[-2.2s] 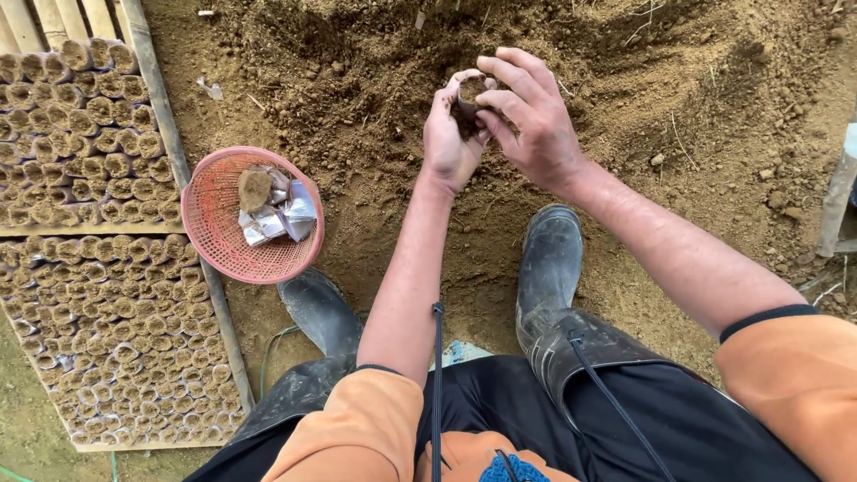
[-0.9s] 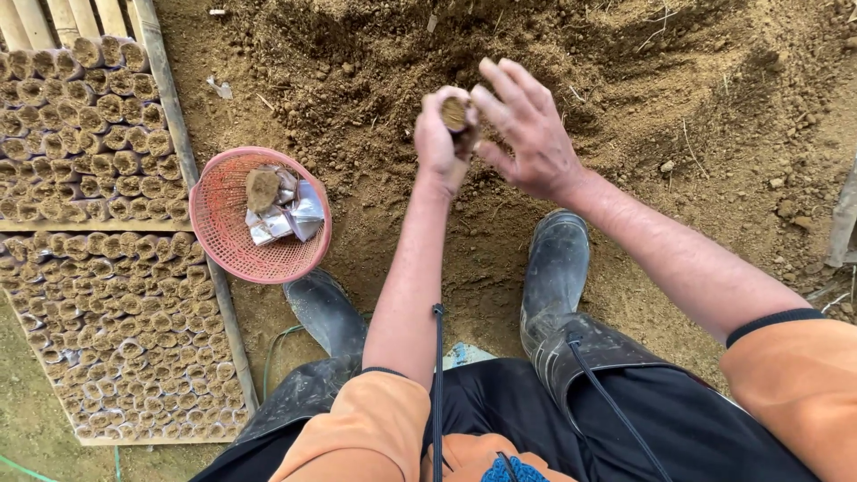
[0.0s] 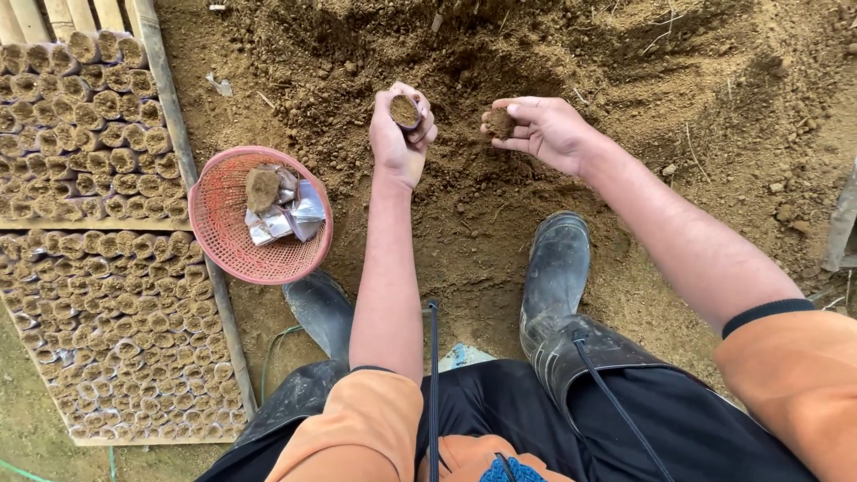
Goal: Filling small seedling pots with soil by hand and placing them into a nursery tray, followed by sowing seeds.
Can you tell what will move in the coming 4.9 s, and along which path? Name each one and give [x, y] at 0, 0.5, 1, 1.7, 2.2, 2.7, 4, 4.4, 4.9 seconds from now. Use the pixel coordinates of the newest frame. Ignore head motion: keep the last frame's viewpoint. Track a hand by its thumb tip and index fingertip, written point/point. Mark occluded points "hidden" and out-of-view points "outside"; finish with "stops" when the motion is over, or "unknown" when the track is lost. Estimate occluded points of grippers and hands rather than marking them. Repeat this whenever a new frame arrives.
small soil-filled plastic seedling pot: [407, 115] [461, 123] [472, 128] [474, 132] [472, 126] [470, 125] [408, 116] [432, 120] [463, 119]
left hand: [397, 90]/[415, 100] [452, 105]/[471, 108] [463, 106]/[481, 106] [466, 109]/[482, 112] [461, 104]/[482, 105] [460, 103]/[481, 106] [395, 92]/[423, 97] [418, 99]/[441, 106] [449, 95]/[474, 97]
right hand: [512, 108]/[495, 103] [509, 106]/[485, 89] [498, 133]/[468, 107] [502, 134]/[474, 106] [494, 132]/[466, 110] [497, 134]/[471, 100] [519, 105]/[502, 100] [529, 76]/[497, 71] [472, 142]/[462, 89]

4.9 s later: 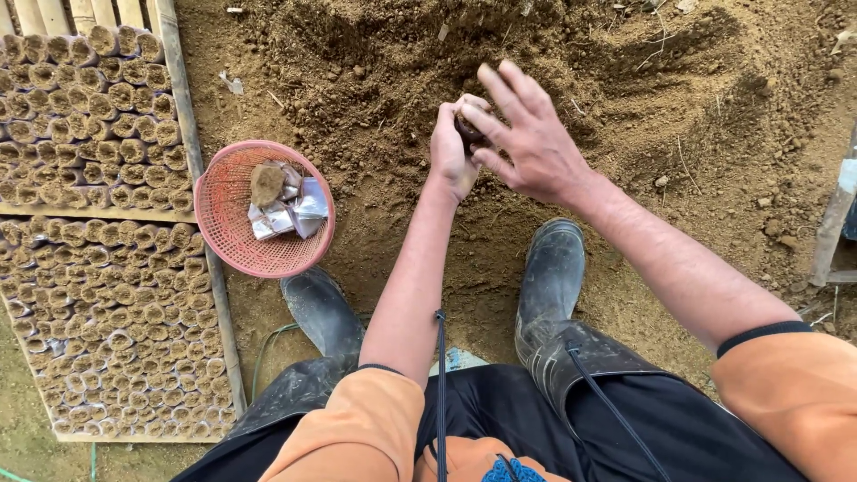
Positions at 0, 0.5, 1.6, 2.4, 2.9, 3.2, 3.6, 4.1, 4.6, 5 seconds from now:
small soil-filled plastic seedling pot: [469, 127] [479, 135] [478, 128] [401, 98] [415, 112] [435, 126] [462, 128] [460, 125] [441, 120] [439, 121]
left hand: [456, 103]/[480, 107] [467, 107]/[489, 115] [467, 103]/[489, 112] [384, 74]/[417, 81] [402, 88]/[429, 94] [423, 102]/[444, 110] [452, 103]/[468, 114] [449, 99]/[471, 108] [431, 95]/[453, 104] [429, 97]/[451, 105]
right hand: [478, 150]/[471, 97] [489, 146]/[478, 110] [498, 140]/[471, 113] [509, 161]/[479, 140] [521, 123]/[512, 115] [524, 104]/[515, 96] [483, 119]/[470, 107] [519, 102]/[513, 94] [531, 100]/[530, 101] [541, 88]/[540, 106]

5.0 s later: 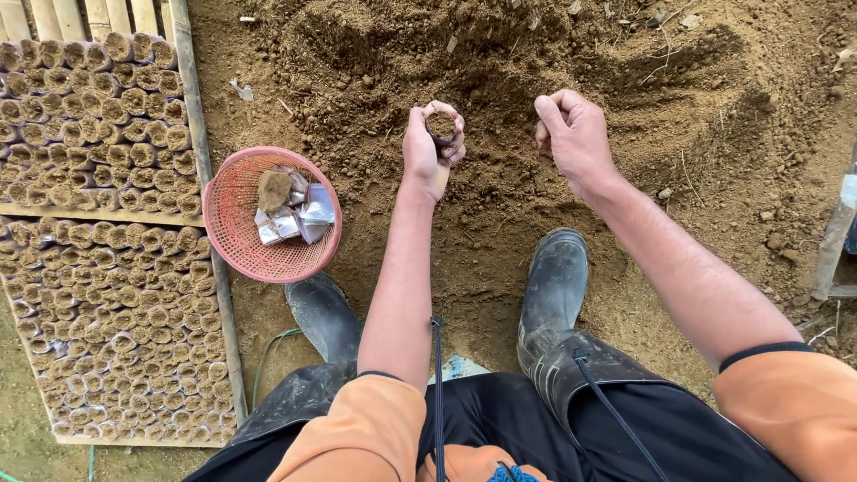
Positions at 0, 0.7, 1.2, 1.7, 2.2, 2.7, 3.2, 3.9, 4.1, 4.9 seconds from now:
small soil-filled plastic seedling pot: [441, 129] [426, 128] [396, 120] [401, 123] [456, 127] [466, 131] stops
left hand: [431, 104]/[452, 113] [417, 107]/[438, 115] [380, 100]/[407, 106] [388, 103]/[413, 108] [438, 104]/[463, 110] [448, 104]/[476, 111] [451, 105]/[476, 113] [454, 108]/[478, 115] [451, 109]/[475, 115] [446, 111]/[480, 117]
right hand: [541, 97]/[540, 115] [515, 141]/[515, 135] [489, 170]/[460, 158] [517, 127]/[504, 118] [488, 143]/[472, 92] [491, 145]/[458, 113] [487, 137]/[468, 105] [488, 147]/[462, 115] [501, 140]/[479, 106] [495, 142]/[466, 111]

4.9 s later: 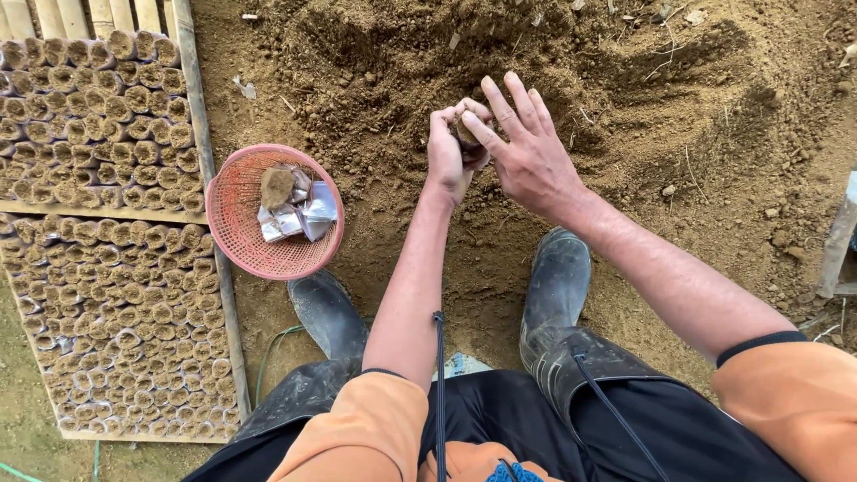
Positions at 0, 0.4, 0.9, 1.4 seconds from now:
small soil-filled plastic seedling pot: [470, 131] [485, 137] [530, 130] [535, 140]
left hand: [448, 106]/[483, 112] [455, 104]/[498, 94] [469, 97]/[491, 121] [419, 89]/[397, 60]
right hand: [497, 137]/[469, 106] [477, 151]/[480, 105] [521, 142]/[527, 134] [527, 156]/[537, 149]

